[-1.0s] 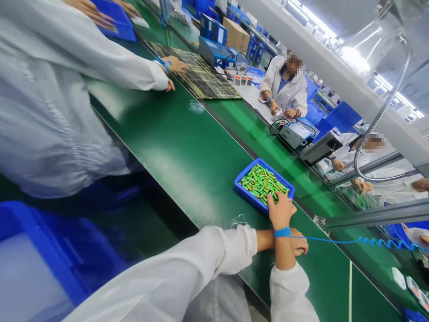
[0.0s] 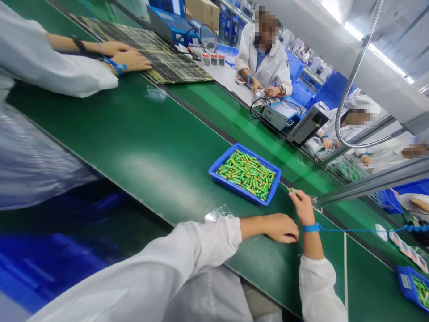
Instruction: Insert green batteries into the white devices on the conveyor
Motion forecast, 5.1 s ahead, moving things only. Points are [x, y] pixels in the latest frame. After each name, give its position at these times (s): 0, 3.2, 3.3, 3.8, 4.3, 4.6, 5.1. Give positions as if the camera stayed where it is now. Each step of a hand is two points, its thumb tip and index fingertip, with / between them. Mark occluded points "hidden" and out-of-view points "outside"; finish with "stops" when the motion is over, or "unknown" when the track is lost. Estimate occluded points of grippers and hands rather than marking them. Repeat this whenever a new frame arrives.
white device with orange-trimmed screen: [381, 232] [346, 208] [340, 216] [315, 231] [268, 258] [270, 244] [270, 244]
green battery: [292, 191] [273, 218] [273, 218] [273, 218] [280, 224] [287, 242] [276, 241]
green battery: hidden [274, 206] [274, 206] [274, 206] [280, 221] [291, 235] [289, 241]
left hand: [294, 242]/[295, 243] outside outside [295, 257]/[303, 244] [260, 263]/[273, 254] [263, 251]/[272, 237] [263, 252]/[272, 239]
right hand: [289, 192]/[286, 191] [340, 207]/[349, 205] [335, 215]/[342, 211] [291, 229]/[288, 213] [279, 227]/[276, 219] [287, 237]/[285, 228] [286, 243]/[284, 234]

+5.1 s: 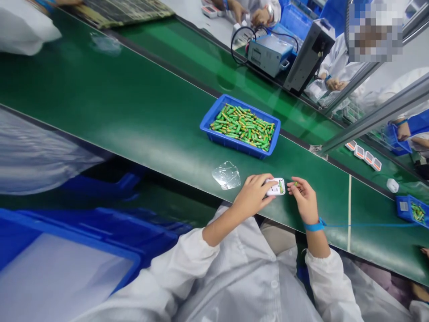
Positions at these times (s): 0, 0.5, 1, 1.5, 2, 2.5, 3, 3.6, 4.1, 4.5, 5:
white device with orange-trimmed screen: [276, 187] [276, 184] [276, 185] [276, 186] [348, 197] [375, 206] [375, 206] [375, 206] [375, 206] [375, 206] hidden
white device with orange-trimmed screen: [392, 185] [392, 185] [392, 185] [392, 185] [392, 185] [365, 169] [359, 172] [280, 185] [280, 182] stops
green battery: [294, 184] [288, 188] [282, 184] [283, 186] hidden hidden hidden hidden hidden hidden hidden
green battery: hidden hidden hidden hidden hidden hidden hidden [272, 133] [275, 137] [294, 183] [290, 191]
left hand: [271, 196]/[277, 185] [271, 196]/[277, 184] [271, 195]/[276, 184] [272, 196]/[278, 182] [280, 197]/[288, 184] [276, 195]/[283, 186] [279, 196]/[286, 186] [280, 195]/[286, 183] [278, 194]/[286, 175] [280, 193]/[283, 169] [280, 191]/[284, 173]
right hand: [291, 186]/[289, 180] [288, 196]/[276, 187] [286, 184]/[283, 179] [282, 192]/[282, 180] [339, 205]/[337, 198] [365, 175]/[366, 176] [352, 169]/[362, 160] [272, 137]/[267, 135] [276, 144]/[273, 137] [293, 185]/[292, 177] [293, 193]/[285, 186]

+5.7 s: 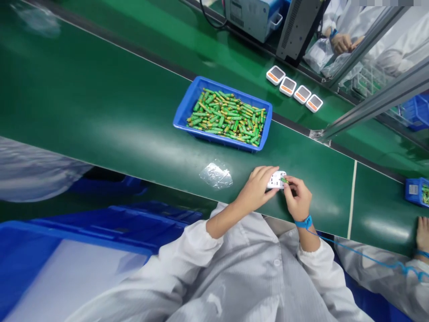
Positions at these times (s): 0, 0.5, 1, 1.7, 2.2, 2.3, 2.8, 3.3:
white device with orange-trimmed screen: [278, 180] [277, 179] [275, 179] [277, 182] [276, 180] [276, 181] [278, 184] [296, 205]
green battery: [284, 181] [283, 180] [281, 179] [284, 181] [283, 180] [282, 180] [283, 181] [293, 200]
green battery: hidden hidden hidden [252, 130] [285, 178] [285, 179] [285, 182] [296, 201]
left hand: [277, 186]/[280, 169] [278, 188]/[281, 170] [279, 188]/[281, 171] [280, 190]/[283, 170] [279, 189]/[282, 168] [280, 189]/[282, 168] [279, 189]/[282, 167] [278, 201]/[285, 182]
right hand: [286, 184]/[285, 181] [283, 189]/[279, 183] [284, 189]/[278, 184] [252, 132]/[246, 128] [288, 178]/[286, 173] [287, 179]/[285, 173] [287, 188]/[285, 175] [297, 201]/[294, 193]

